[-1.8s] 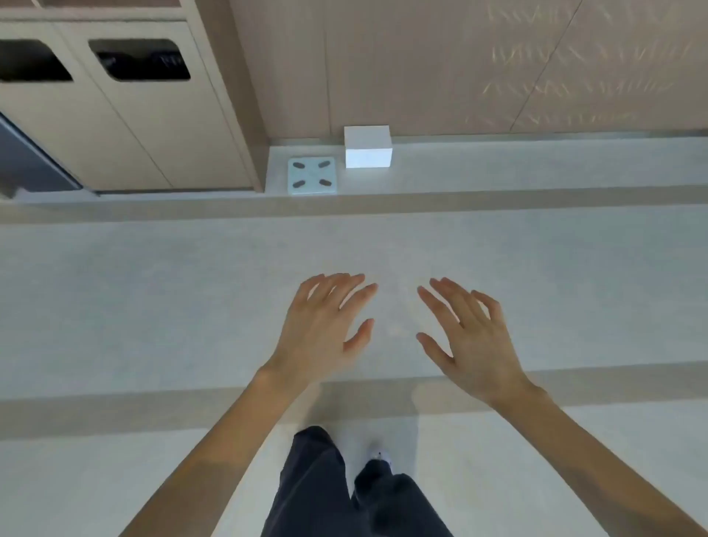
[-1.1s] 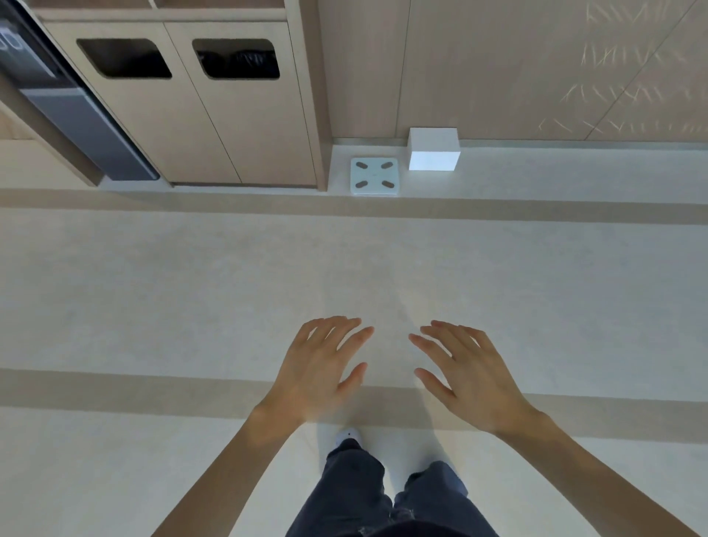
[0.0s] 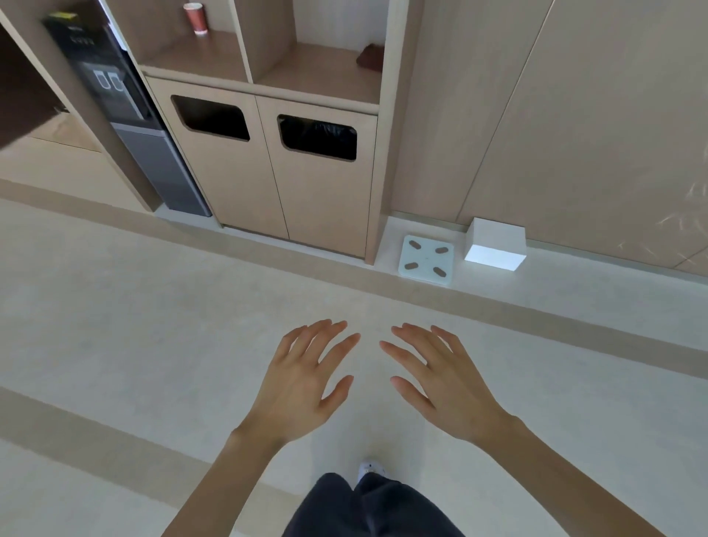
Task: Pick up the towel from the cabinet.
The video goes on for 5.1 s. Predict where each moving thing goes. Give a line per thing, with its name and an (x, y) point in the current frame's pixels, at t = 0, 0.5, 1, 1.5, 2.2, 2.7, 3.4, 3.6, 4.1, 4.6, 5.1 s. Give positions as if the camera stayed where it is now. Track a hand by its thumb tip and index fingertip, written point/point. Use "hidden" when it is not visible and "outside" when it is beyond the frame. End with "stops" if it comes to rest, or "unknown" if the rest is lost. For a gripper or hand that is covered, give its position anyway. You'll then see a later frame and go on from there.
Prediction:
brown towel: (372, 58) (372, 58) (372, 58) (372, 58) (372, 58) (372, 58) (372, 58) (376, 51) (364, 64) (351, 72) (359, 86)
left hand: (350, 374)/(353, 338) (292, 267)/(300, 248) (264, 184)/(273, 170) (301, 115)/(307, 107) (322, 75)/(326, 71) (327, 90)/(332, 83) (332, 87)/(337, 80) (331, 87)/(336, 80) (327, 90)/(332, 83) (325, 89)/(332, 82) (338, 88)/(348, 80)
right hand: (394, 369)/(387, 347) (340, 268)/(340, 260) (303, 179)/(309, 178) (332, 116)/(336, 122) (347, 88)/(350, 84) (349, 88)/(353, 79) (366, 70)/(377, 61) (363, 70)/(376, 66) (351, 88)/(361, 85) (357, 88)/(354, 80) (379, 74)/(374, 70)

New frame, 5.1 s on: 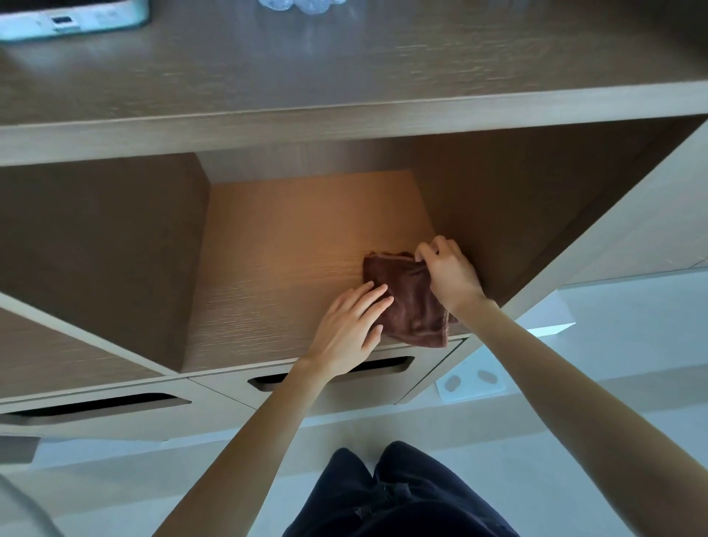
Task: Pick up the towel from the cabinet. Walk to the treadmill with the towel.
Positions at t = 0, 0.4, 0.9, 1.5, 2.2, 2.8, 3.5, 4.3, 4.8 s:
brown towel: (410, 297) (407, 289) (404, 310) (472, 402) outside hidden hidden hidden hidden
left hand: (378, 324)/(388, 298) (369, 327)/(375, 294) (336, 346)/(338, 314) (376, 367)/(392, 346) outside outside unknown
right hand: (445, 268)/(424, 255) (391, 306)/(390, 277) (367, 319)/(384, 283) (446, 386)/(467, 375) outside unknown

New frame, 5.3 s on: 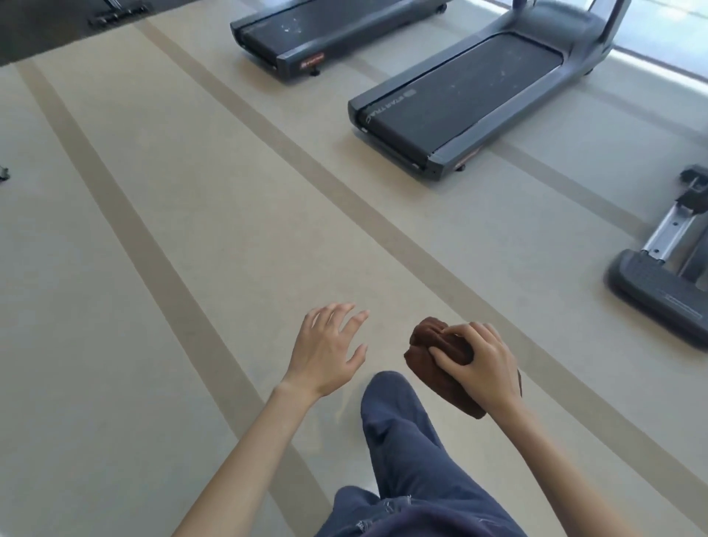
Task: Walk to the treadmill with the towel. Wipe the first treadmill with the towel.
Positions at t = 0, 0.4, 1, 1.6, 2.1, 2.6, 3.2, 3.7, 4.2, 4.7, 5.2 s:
brown towel: (451, 364) (452, 208) (436, 105) (435, 72) (451, 35) (442, 30) (436, 55) (420, 125) (414, 128) (414, 128) (432, 133)
left hand: (360, 346)/(360, 317) (392, 199)/(390, 181) (380, 92)/(382, 85) (386, 63)/(388, 58) (413, 32)/(414, 27) (404, 30)/(407, 28) (400, 53)/(401, 55) (391, 123)/(393, 119) (393, 126)/(396, 122) (391, 125)/(393, 122) (401, 130)/(404, 126)
right hand: (433, 351)/(443, 340) (436, 200)/(445, 192) (426, 97)/(435, 93) (427, 66)/(433, 64) (443, 29)/(449, 29) (436, 25)/(442, 26) (431, 49)/(436, 51) (418, 120)/(421, 120) (404, 127)/(410, 126) (406, 123)/(412, 123) (425, 128)/(431, 129)

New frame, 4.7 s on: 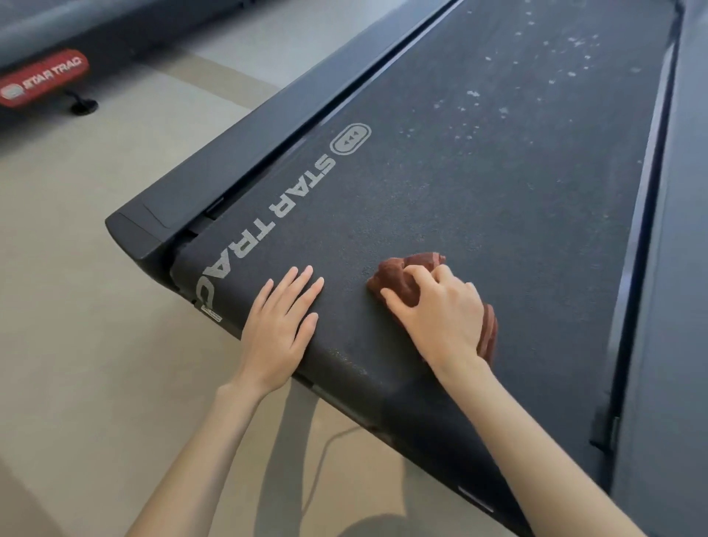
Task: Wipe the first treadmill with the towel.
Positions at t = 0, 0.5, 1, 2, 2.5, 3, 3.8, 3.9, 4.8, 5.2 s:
brown towel: (427, 302) (518, 318) (560, 336) (546, 450) (549, 375) (581, 247) (563, 301) (565, 298) (468, 241) (564, 292)
left hand: (313, 309)/(320, 278) (370, 342)/(380, 306) (453, 358)/(451, 315) (454, 358)/(455, 313) (454, 358)/(452, 310) (495, 343)/(449, 292) (493, 340)/(446, 294) (493, 341)/(447, 295) (487, 337)/(446, 292) (494, 329)/(444, 294)
right hand: (384, 286)/(404, 274) (480, 299)/(502, 289) (529, 316)/(550, 303) (513, 438)/(540, 411) (514, 367)/(537, 342) (554, 238)/(573, 220) (540, 311)/(546, 288) (541, 311)/(543, 280) (453, 249)/(432, 230) (550, 310)/(528, 290)

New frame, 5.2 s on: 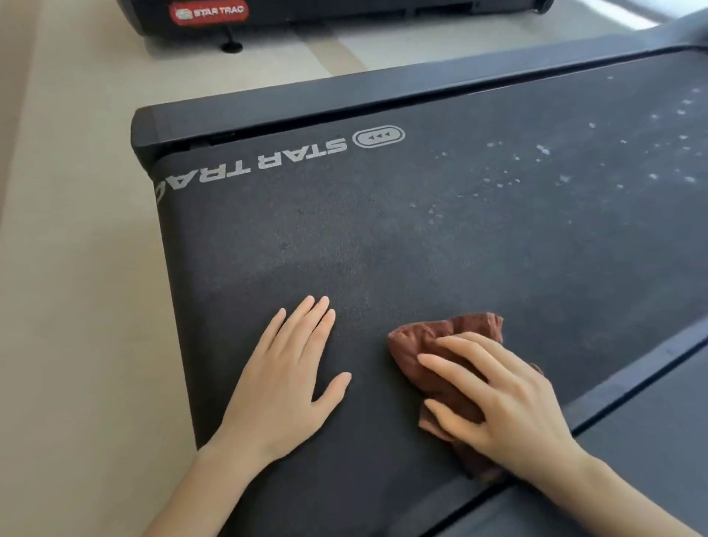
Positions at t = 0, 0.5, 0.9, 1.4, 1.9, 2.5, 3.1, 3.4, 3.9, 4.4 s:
brown towel: (457, 380) (429, 343) (526, 348) (639, 303) (651, 263) (662, 278) (587, 325) (523, 264) (523, 260) (546, 293)
left hand: (347, 367)/(333, 306) (346, 367)/(331, 310) (348, 372)/(332, 318) (460, 346)/(438, 287) (460, 348)/(435, 295) (476, 347)/(436, 294) (463, 326)/(429, 284) (462, 330)/(429, 287) stops
right hand: (426, 388)/(420, 355) (388, 347)/(395, 313) (482, 332)/(504, 304) (605, 281)/(621, 261) (626, 253)/(623, 236) (625, 274)/(629, 250) (565, 351)/(546, 323) (485, 266)/(483, 239) (491, 253)/(487, 233) (523, 297)/(509, 279)

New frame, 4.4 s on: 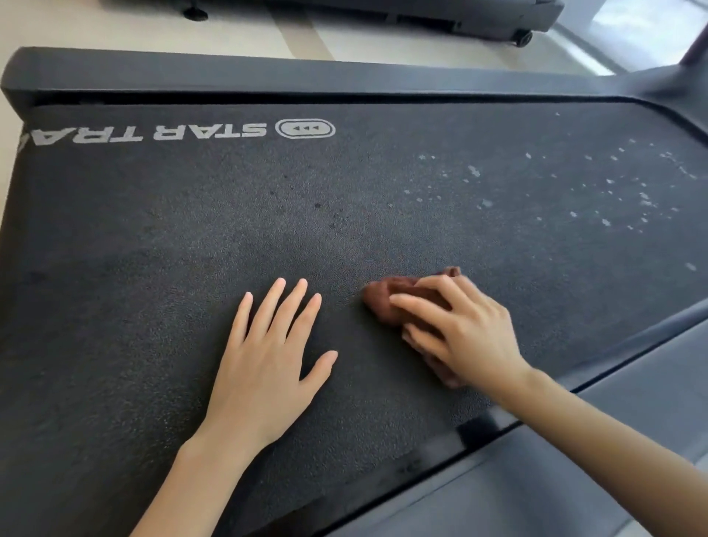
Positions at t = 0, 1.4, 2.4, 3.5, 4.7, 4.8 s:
brown towel: (429, 319) (578, 317) (601, 322) (617, 311) (505, 238) (518, 255)
left hand: (330, 352)/(312, 301) (336, 352)/(311, 302) (532, 328)/(501, 289) (493, 298)/(454, 260) (477, 302)/(447, 271) (478, 302)/(448, 270)
right hand: (404, 321)/(397, 299) (554, 299)/(561, 276) (574, 323)/(574, 309) (588, 331)/(581, 303) (474, 223)/(474, 211) (487, 246)/(487, 233)

